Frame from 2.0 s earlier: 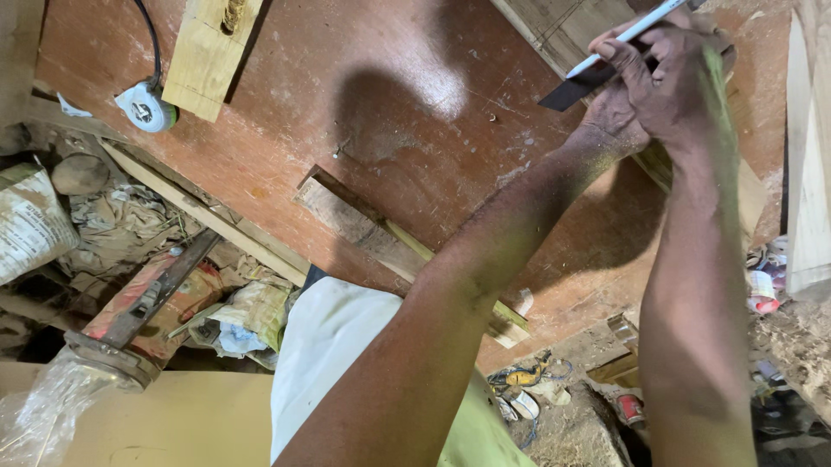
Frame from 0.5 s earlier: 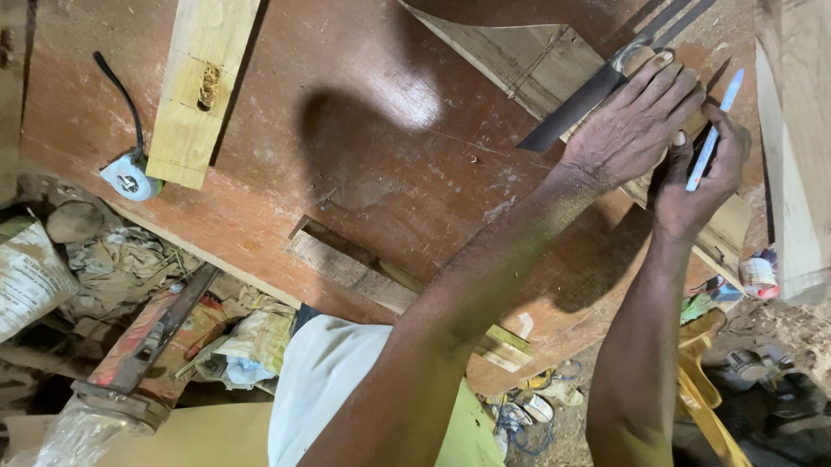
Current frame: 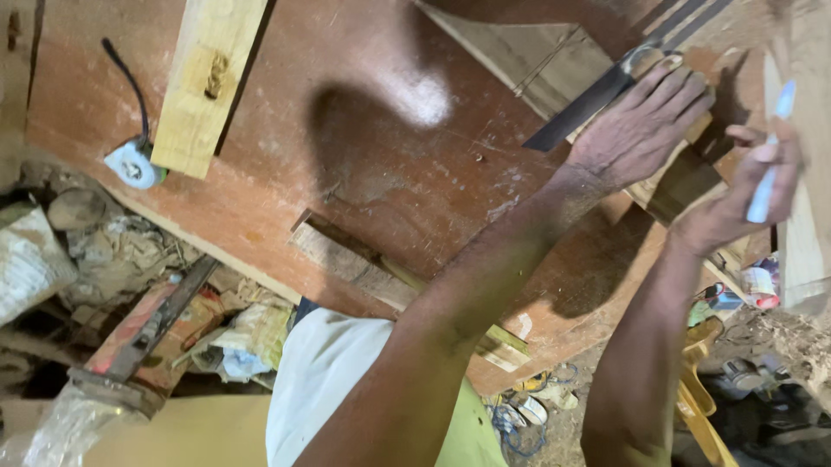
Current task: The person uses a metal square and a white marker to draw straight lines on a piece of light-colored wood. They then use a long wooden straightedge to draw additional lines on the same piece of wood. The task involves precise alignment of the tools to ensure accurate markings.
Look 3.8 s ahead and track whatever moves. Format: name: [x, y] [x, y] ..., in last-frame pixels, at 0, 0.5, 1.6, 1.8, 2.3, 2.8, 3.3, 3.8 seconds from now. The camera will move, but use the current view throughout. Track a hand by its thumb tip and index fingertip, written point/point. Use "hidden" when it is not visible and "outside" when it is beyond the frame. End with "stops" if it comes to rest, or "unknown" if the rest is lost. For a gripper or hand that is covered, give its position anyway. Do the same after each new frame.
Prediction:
sliding bevel square with metal blade: [636, 62] [630, 58] [615, 72] [604, 80] [579, 100] [603, 78] [617, 56] [590, 83]
white marker pen: [771, 153] [618, 90] [655, 35] [645, 51] [614, 51] [628, 34] [579, 64] [612, 38]
left hand: [676, 130]/[704, 89] [609, 89]/[605, 89] [664, 122]/[667, 93] [662, 123]/[664, 91] [664, 120]/[670, 88] [664, 118]/[671, 88] [666, 116]/[675, 87] [667, 112]/[678, 83]
right hand: [756, 149]/[770, 119] [588, 99]/[587, 90] [635, 54]/[626, 45] [615, 76]/[610, 66] [571, 75]/[574, 67] [610, 55]/[603, 48] [592, 70]/[580, 68] [590, 67]/[574, 67]

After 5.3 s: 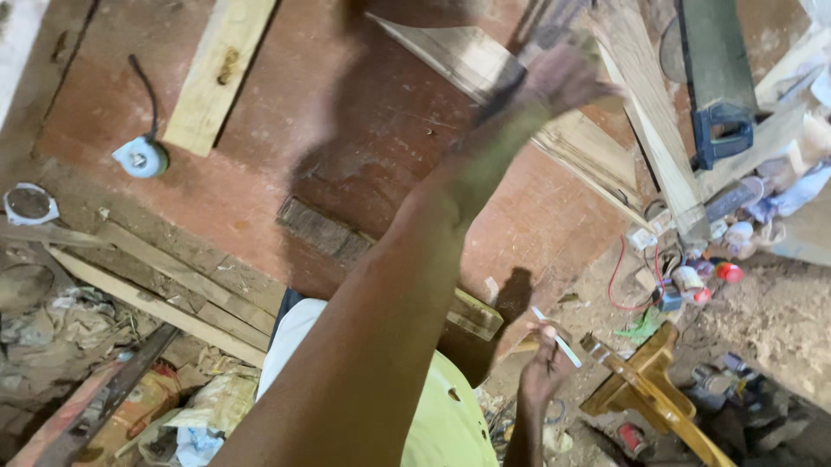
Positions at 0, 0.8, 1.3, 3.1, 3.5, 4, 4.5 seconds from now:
sliding bevel square with metal blade: [535, 58] [464, 245] [444, 253] [445, 104] [420, 133] [417, 149] [415, 163]
white marker pen: [557, 337] [474, 304] [511, 293] [519, 175] [501, 186] [514, 217] [521, 217]
light wooden board with curved pointed ends: [526, 104] [526, 104] [526, 104] [467, 160] [446, 187] [405, 206] [411, 214]
left hand: [598, 111]/[566, 90] [453, 197]/[466, 202] [426, 204]/[397, 184] [422, 108]/[419, 58] [393, 140]/[394, 100] unknown
right hand: [550, 331]/[541, 325] [463, 299]/[466, 288] [462, 286]/[513, 275] [474, 204]/[516, 167] [454, 226]/[490, 190] [498, 234]/[495, 219] [506, 230]/[505, 214]

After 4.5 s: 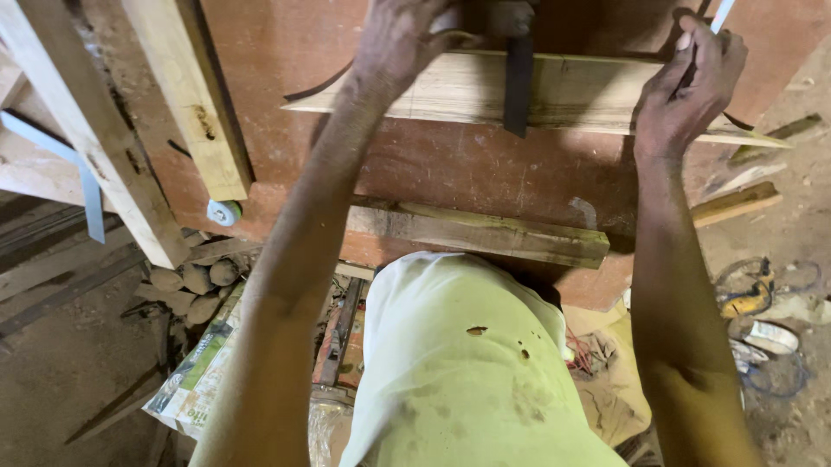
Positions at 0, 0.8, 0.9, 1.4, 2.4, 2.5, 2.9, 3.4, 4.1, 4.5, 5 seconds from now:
sliding bevel square with metal blade: [506, 21] [531, 39] [532, 37] [531, 30] [526, 28] [531, 24] [526, 23] [536, 8] [514, 35] stops
white marker pen: [721, 18] [710, 17] [710, 15] outside outside outside [713, 35] [708, 27] outside [734, 23] [731, 28]
light wooden board with curved pointed ends: [526, 93] [525, 88] [526, 86] [524, 75] [514, 77] [516, 74] [517, 86] [521, 78] [496, 87] stops
left hand: [466, 39]/outside [494, 55]/[500, 1] [493, 56]/[499, 4] [491, 53]/outside [490, 62]/outside [490, 63]/outside [512, 49]/outside [504, 41]/outside [482, 37]/[470, 7] [489, 24]/[472, 2] [495, 28]/[477, 3]
right hand: [690, 55]/[683, 29] [683, 43]/[676, 23] [684, 42]/[674, 24] [688, 33]/[688, 12] [691, 33]/[686, 5] [692, 32]/outside [706, 21]/[702, 3] [695, 21]/[693, 8] [668, 25]/[673, 3] [660, 48]/[712, 15] [647, 50]/[723, 13]

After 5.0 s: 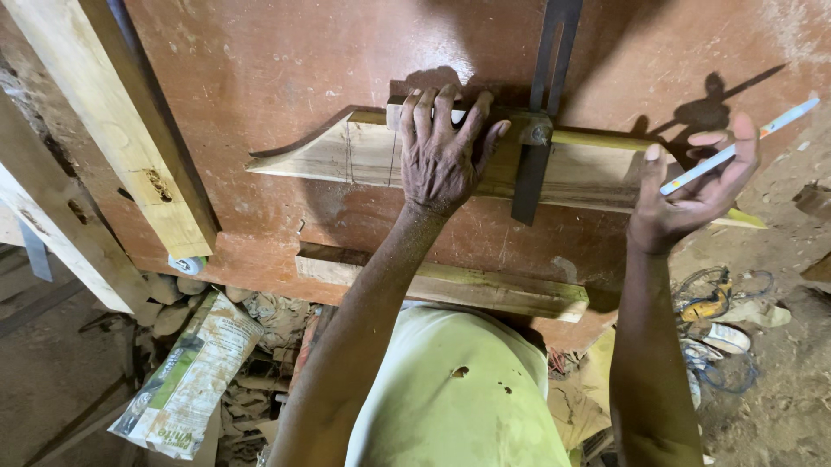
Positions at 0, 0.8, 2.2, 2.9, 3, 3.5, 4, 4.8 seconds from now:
white marker pen: [740, 145] [710, 164] [582, 199] stops
right hand: [654, 148]/[733, 126] [723, 182]/[739, 130] [556, 174]/[571, 169] [557, 172]/[580, 177] [559, 171]/[583, 177] [559, 167]/[577, 170] [558, 166]/[571, 168] [557, 174]/[584, 169]

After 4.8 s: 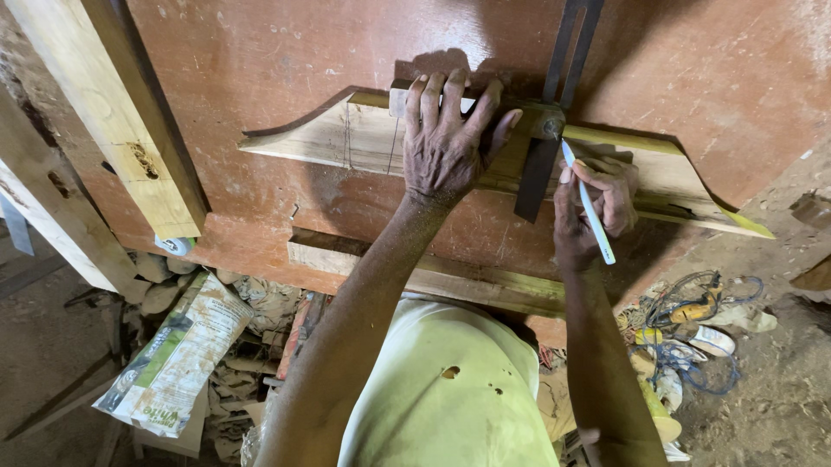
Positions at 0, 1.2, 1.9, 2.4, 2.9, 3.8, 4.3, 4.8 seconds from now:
sliding bevel square with metal blade: [538, 121] [539, 110] [539, 110] [534, 111] [540, 102] [548, 100] [547, 100] [533, 68]
white marker pen: [587, 202] [570, 243] [561, 243] [570, 204] [568, 216] [570, 226] [568, 275] [580, 354]
left hand: [512, 112]/[494, 77] [517, 98]/[503, 63] [513, 102]/[499, 66] [513, 101]/[495, 68] [514, 94]/[498, 58] [518, 91]/[504, 54] [525, 90]/[506, 55] [515, 56]/[499, 19]
right hand: [566, 178]/[594, 174] [553, 210]/[556, 219] [551, 225]/[557, 212] [565, 176]/[572, 166] [561, 192]/[570, 179] [567, 206]/[568, 188] [557, 257]/[558, 248] [566, 337]/[573, 323]

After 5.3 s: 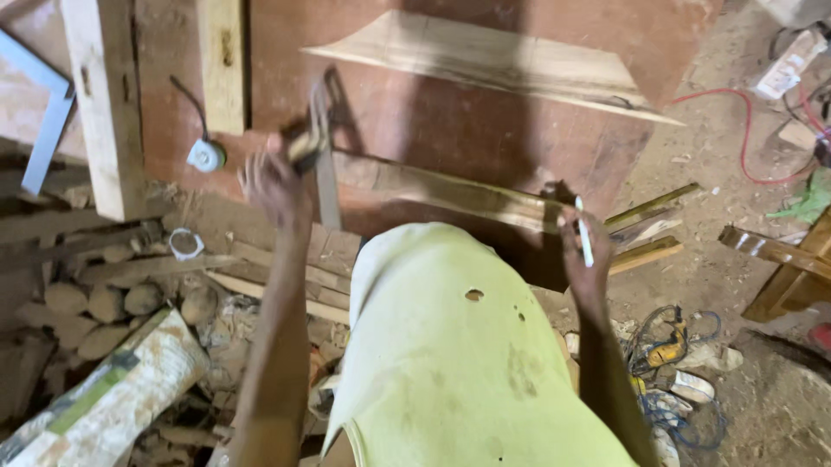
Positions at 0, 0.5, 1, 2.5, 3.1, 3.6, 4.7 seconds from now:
sliding bevel square with metal blade: [314, 140] [318, 251] [310, 232] [276, 172] [274, 207] [276, 218] [270, 211]
white marker pen: [583, 231] [581, 202] [580, 210] [567, 195] [569, 196] [568, 193] [538, 194]
left hand: [290, 147]/[276, 148] [288, 253]/[303, 259] [280, 235]/[294, 241] [252, 176]/[265, 181] [248, 218]/[267, 222] [250, 230]/[264, 223] [246, 226]/[264, 226]
right hand: [568, 219]/[569, 212] [560, 193]/[558, 183] [569, 193]/[566, 181] [543, 177]/[544, 170] [543, 185]/[546, 176] [544, 188]/[544, 172] [519, 205]/[530, 169]

